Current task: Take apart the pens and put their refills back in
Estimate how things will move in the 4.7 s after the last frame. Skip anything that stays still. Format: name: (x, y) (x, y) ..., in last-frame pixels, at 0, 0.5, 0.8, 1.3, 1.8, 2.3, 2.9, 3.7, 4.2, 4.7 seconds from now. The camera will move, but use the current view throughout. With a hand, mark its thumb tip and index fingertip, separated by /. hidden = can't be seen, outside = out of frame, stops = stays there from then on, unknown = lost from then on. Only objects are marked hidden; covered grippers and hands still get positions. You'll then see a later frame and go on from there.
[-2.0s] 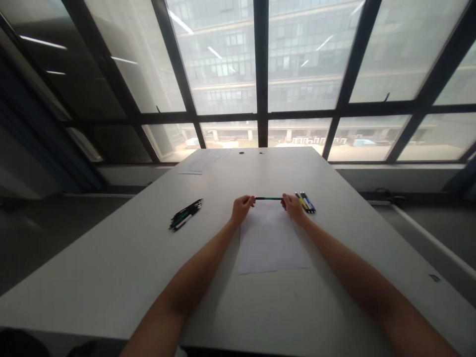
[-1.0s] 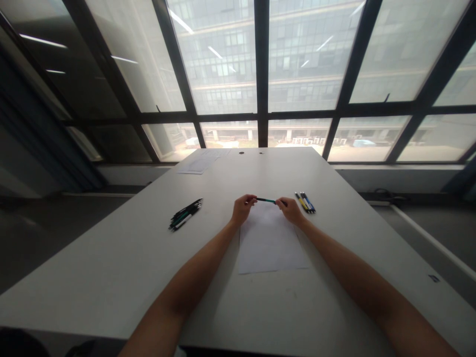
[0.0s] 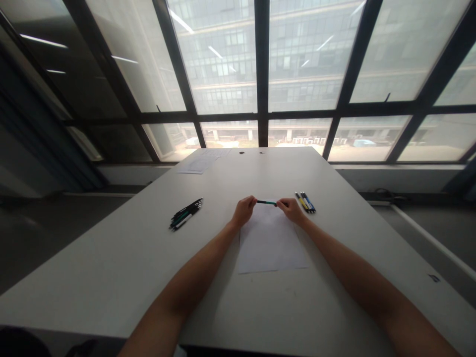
left hand: (257, 199)/(254, 207) (256, 199)/(256, 195) (256, 198)/(256, 201) stops

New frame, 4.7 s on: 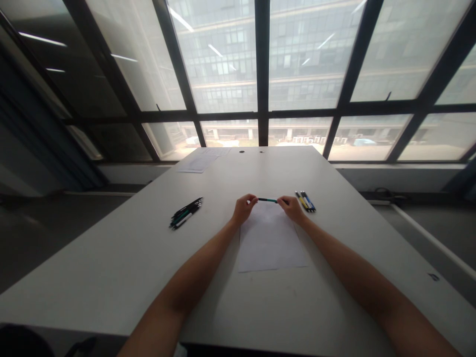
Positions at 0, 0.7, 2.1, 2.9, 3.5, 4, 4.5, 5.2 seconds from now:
dark green pen barrel: (273, 200) (273, 201) (272, 202) (281, 198) stops

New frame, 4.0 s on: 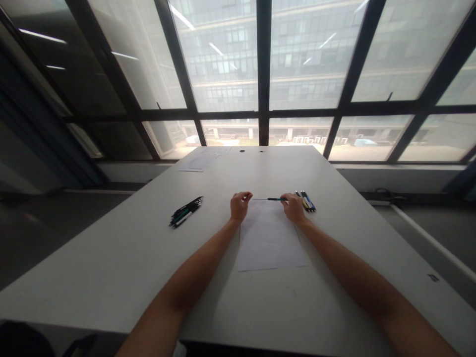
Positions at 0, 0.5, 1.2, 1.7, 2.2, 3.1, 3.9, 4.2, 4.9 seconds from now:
thin pen refill: (262, 198) (262, 200) (259, 203) (262, 211) stops
left hand: (252, 195)/(252, 195) (259, 201)/(260, 202) (259, 202)/(261, 202) (263, 208)/(264, 210) (261, 203)/(262, 204) (257, 202)/(259, 203) (258, 206)/(259, 206) (257, 205)/(259, 206) (252, 196)/(253, 196)

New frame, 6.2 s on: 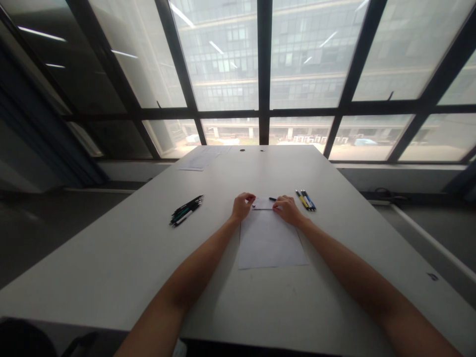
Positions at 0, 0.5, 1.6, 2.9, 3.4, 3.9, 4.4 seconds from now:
thin pen refill: (263, 209) (265, 206) (270, 198) stops
left hand: (254, 198)/(256, 199) (254, 198)/(255, 198) (254, 197)/(255, 198) (258, 202)/(260, 202) (244, 190)/(246, 189) (250, 204)/(251, 202) (253, 206)/(256, 206)
right hand: (275, 209)/(273, 210) (275, 205)/(274, 208) (281, 199)/(279, 201) (275, 203)/(273, 205) stops

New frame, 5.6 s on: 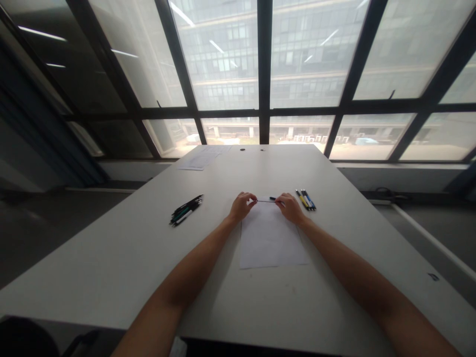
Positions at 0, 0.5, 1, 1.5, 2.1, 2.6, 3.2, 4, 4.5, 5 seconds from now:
thin pen refill: (267, 201) (267, 201) (267, 201) (267, 201) (267, 203) (262, 197) stops
right hand: (275, 202)/(275, 205) (275, 201)/(275, 204) (275, 200)/(274, 203) (275, 200)/(274, 203) (275, 201)/(274, 204) (281, 196)/(278, 194) (282, 201)/(283, 201) (287, 194)/(285, 195) stops

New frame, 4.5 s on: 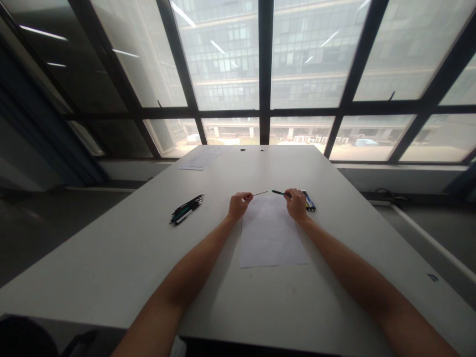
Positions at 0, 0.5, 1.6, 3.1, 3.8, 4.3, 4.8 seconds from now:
dark green pen barrel: (284, 194) (283, 195) (273, 202) stops
left hand: (252, 197)/(254, 198) (253, 198)/(254, 198) (259, 202)/(261, 201) stops
right hand: (286, 194)/(285, 195) (284, 196)/(282, 197) (274, 202)/(273, 203) (274, 204)/(273, 204) stops

